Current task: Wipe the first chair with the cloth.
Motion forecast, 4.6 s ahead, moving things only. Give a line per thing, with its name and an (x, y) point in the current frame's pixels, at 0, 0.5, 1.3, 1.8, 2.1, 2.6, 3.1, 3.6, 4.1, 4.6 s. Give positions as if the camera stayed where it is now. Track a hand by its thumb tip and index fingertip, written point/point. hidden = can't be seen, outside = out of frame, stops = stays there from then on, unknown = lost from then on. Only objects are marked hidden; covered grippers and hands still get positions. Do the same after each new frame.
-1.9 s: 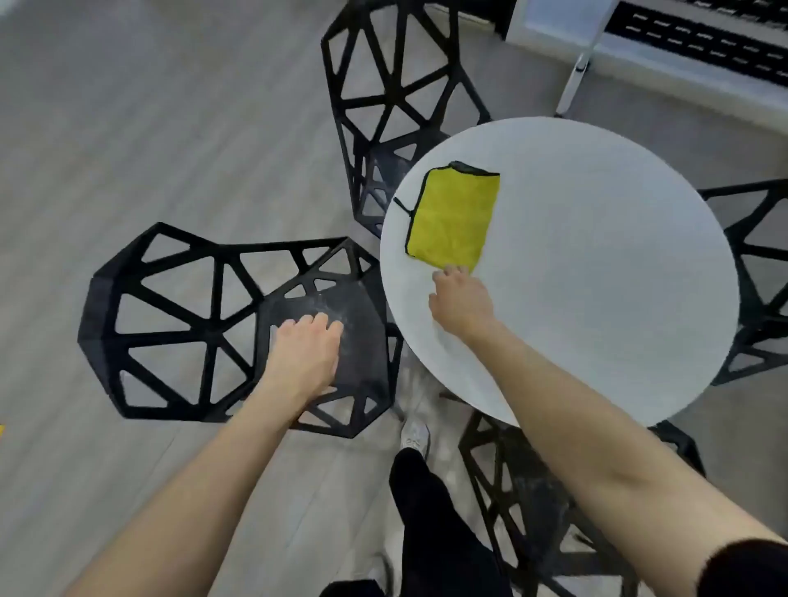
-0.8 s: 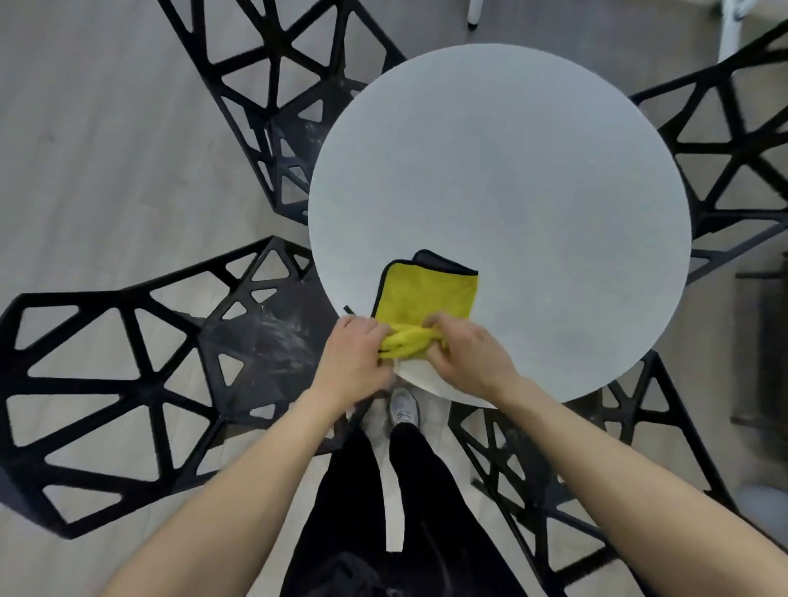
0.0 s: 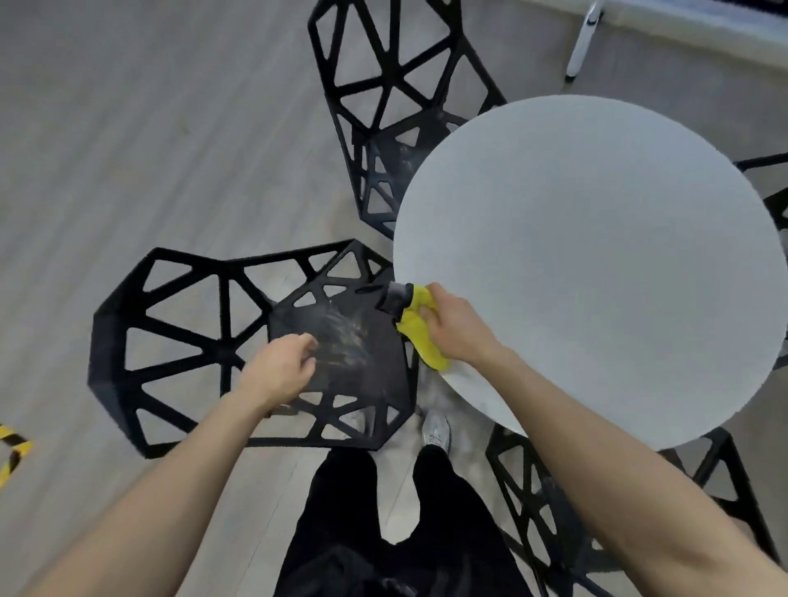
yellow cloth with dark trim: (416, 320) (219, 354) (101, 305) (122, 278) (204, 259) (213, 262) (232, 259) (224, 274) (153, 332) (172, 336)
left hand: (312, 356)/(316, 349) (83, 346)/(88, 338) (107, 321)/(133, 322) (95, 318)/(118, 305) (105, 294)/(132, 292) (107, 291)/(133, 284) (112, 287)/(138, 285) (116, 289)/(141, 295) (112, 290)/(138, 291) (111, 290)/(138, 287)
right hand: (427, 310)/(432, 308) (232, 346)/(240, 336) (112, 324)/(119, 297) (118, 291)/(130, 268) (198, 261)/(216, 252) (212, 260)/(227, 257) (226, 262)/(240, 253) (223, 274)/(238, 266) (160, 346)/(174, 332) (187, 345)/(194, 334)

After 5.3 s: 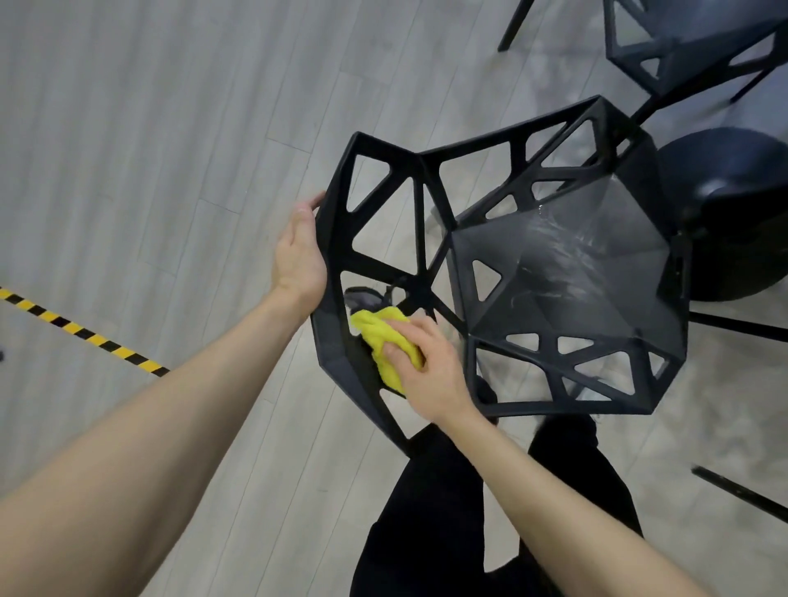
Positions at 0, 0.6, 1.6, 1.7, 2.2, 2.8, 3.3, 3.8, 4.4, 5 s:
yellow cloth with dark trim: (383, 335) (328, 293) (390, 437) (395, 404) (401, 350) (423, 406) (456, 430) (480, 356) (424, 302) (468, 406)
left hand: (301, 212)/(332, 203) (314, 199)/(348, 224) (300, 185)/(319, 194) (272, 205)/(302, 210) (302, 339)/(350, 328) (297, 348)/(314, 319) (294, 351)/(311, 322) (295, 365)/(305, 341) (296, 369)/(292, 347) (296, 369)/(303, 345)
right hand: (386, 340)/(377, 317) (321, 312)/(312, 276) (400, 453)/(371, 433) (403, 405)/(386, 368) (403, 358)/(393, 332) (425, 416)/(411, 391) (459, 436)/(448, 413) (485, 357)/(480, 335) (428, 302)/(423, 284) (471, 408)/(457, 391)

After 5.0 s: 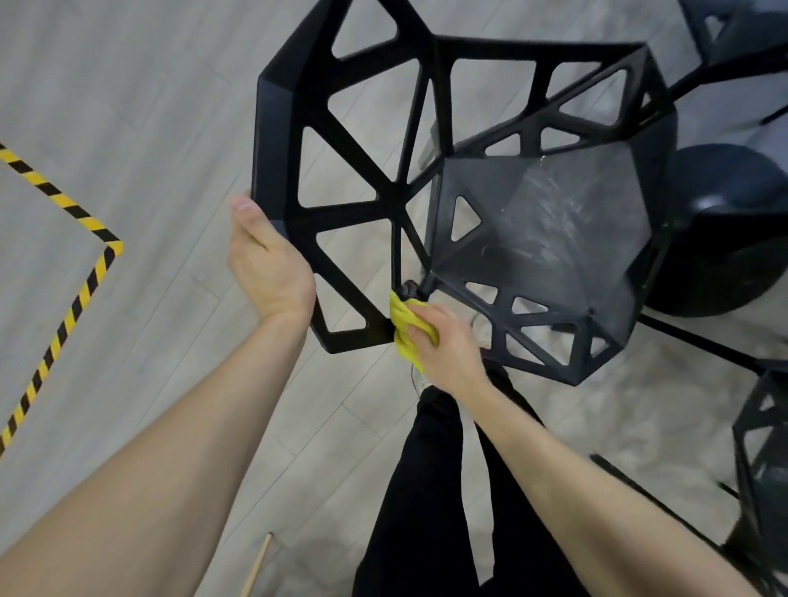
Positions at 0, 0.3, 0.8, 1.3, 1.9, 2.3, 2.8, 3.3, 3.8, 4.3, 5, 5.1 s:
yellow cloth with dark trim: (410, 322) (406, 324) (332, 264) (413, 272) (597, 366) (528, 363) (446, 338) (450, 240) (413, 179) (414, 195) (427, 217) (429, 217)
black geometric lattice chair: (462, 207) (462, 207) (462, 207) (462, 207) (460, 201) (416, 219) (385, 232) stops
left hand: (231, 210)/(249, 196) (238, 211)/(237, 197) (232, 204)/(263, 194) (234, 208)/(266, 210) (511, 366)/(486, 350) (420, 345)/(394, 344) (439, 336)/(436, 323) (426, 222)/(416, 217) (367, 179)/(364, 173) (343, 167)/(345, 163) (355, 212)/(334, 208) (354, 208)/(332, 206)
right hand: (413, 325)/(405, 305) (407, 338)/(397, 311) (333, 270)/(318, 239) (417, 265)/(433, 239) (612, 359)/(621, 359) (542, 359)/(532, 356) (445, 353)/(441, 341) (448, 239)/(446, 234) (424, 136)/(472, 143) (486, 172)/(481, 158) (483, 191)/(503, 169) (481, 202)/(515, 166)

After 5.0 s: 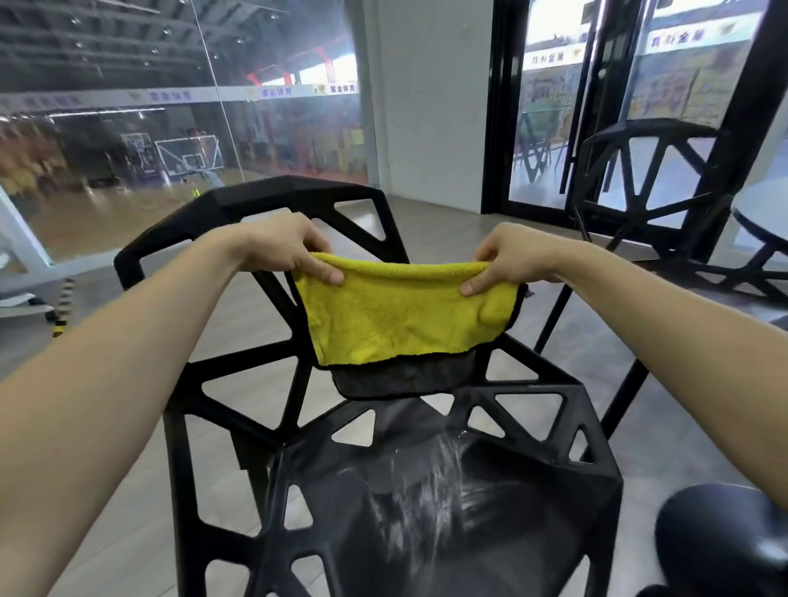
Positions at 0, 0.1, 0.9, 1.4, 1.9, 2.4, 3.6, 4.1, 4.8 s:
yellow cloth with dark trim: (406, 318) (408, 314) (418, 320) (413, 329) (466, 241) (439, 315) (521, 375) (514, 373) (575, 440)
left hand: (343, 280)/(327, 279) (343, 274)/(325, 279) (326, 272)/(329, 274) (412, 284)/(419, 283) (371, 280)/(366, 293) (371, 282)/(373, 317) (377, 283)/(367, 321) (374, 284)/(367, 314) (484, 364)/(476, 377)
right hand: (459, 292)/(477, 288) (457, 294)/(485, 281) (474, 293)/(479, 280) (405, 259)/(411, 295) (442, 205)/(453, 210) (418, 296)/(436, 310) (499, 351)/(518, 356) (494, 346)/(513, 351) (571, 429)/(574, 420)

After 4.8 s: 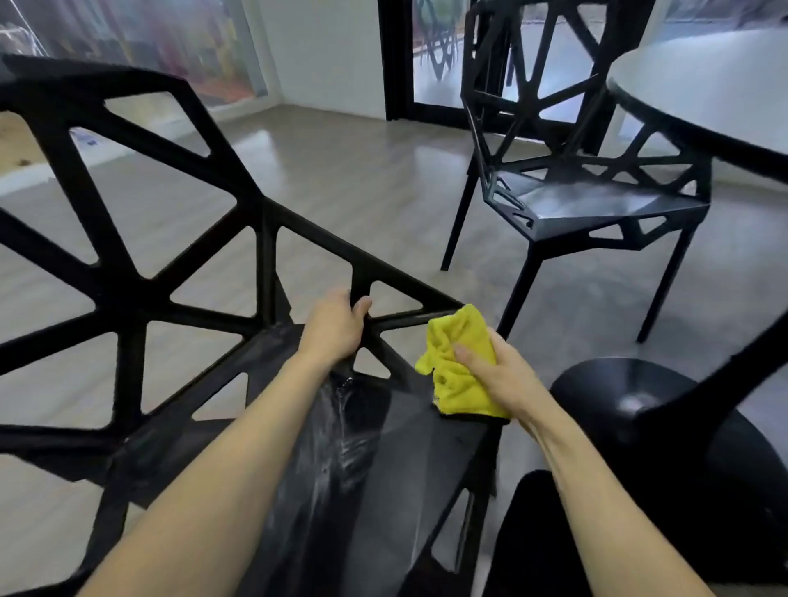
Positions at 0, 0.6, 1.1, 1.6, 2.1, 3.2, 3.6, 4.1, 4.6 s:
yellow cloth with dark trim: (459, 362) (479, 311) (364, 241) (321, 292) (244, 280) (219, 336) (248, 324) (150, 314) (130, 428)
left hand: (366, 296)/(359, 312) (363, 297)/(359, 315) (304, 335)/(310, 323) (168, 299)/(155, 248) (148, 311)/(108, 266) (63, 333)/(90, 323) (62, 331)/(88, 323) (56, 342)/(92, 327) (66, 335)/(104, 306)
right hand: (454, 352)/(460, 341) (491, 274)/(494, 282) (375, 245)/(365, 221) (336, 285)/(300, 260) (247, 252)/(252, 251) (236, 340)/(206, 330) (267, 330)/(238, 321) (165, 299)/(142, 282) (171, 447)/(120, 446)

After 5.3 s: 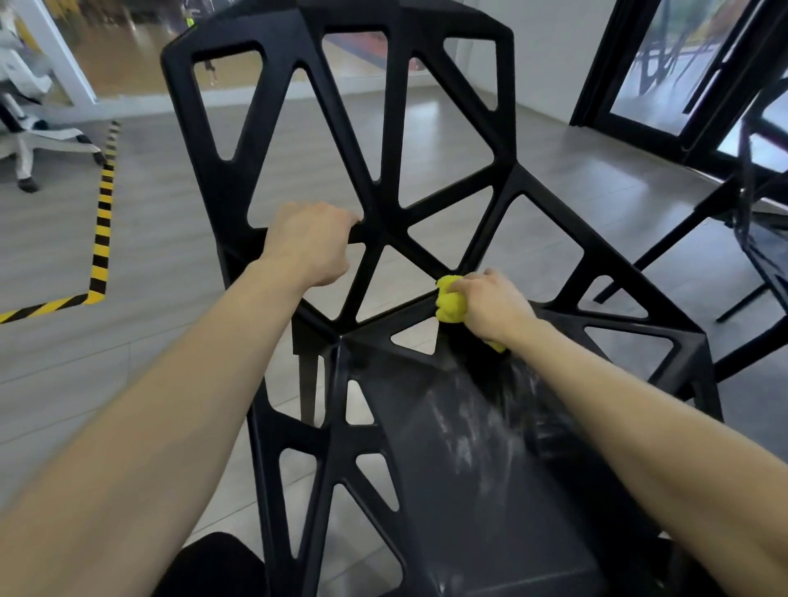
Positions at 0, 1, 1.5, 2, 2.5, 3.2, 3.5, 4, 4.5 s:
yellow cloth with dark trim: (454, 304) (444, 314) (457, 310) (502, 325) (597, 358) (541, 350) (505, 361) (580, 422) (643, 434)
left hand: (329, 239)/(354, 230) (325, 245)/(350, 231) (418, 342)/(423, 306) (458, 332)/(456, 309) (456, 327)/(458, 309) (448, 325)/(454, 311) (448, 328)/(454, 309) (486, 342)/(479, 330) (561, 396)/(561, 378)
right hand: (475, 306)/(453, 293) (454, 317)/(435, 300) (465, 318)/(449, 298) (517, 333)/(498, 312) (615, 358)/(583, 330) (551, 343)/(528, 332) (520, 361)/(494, 337) (609, 429)/(572, 389) (646, 441)/(641, 393)

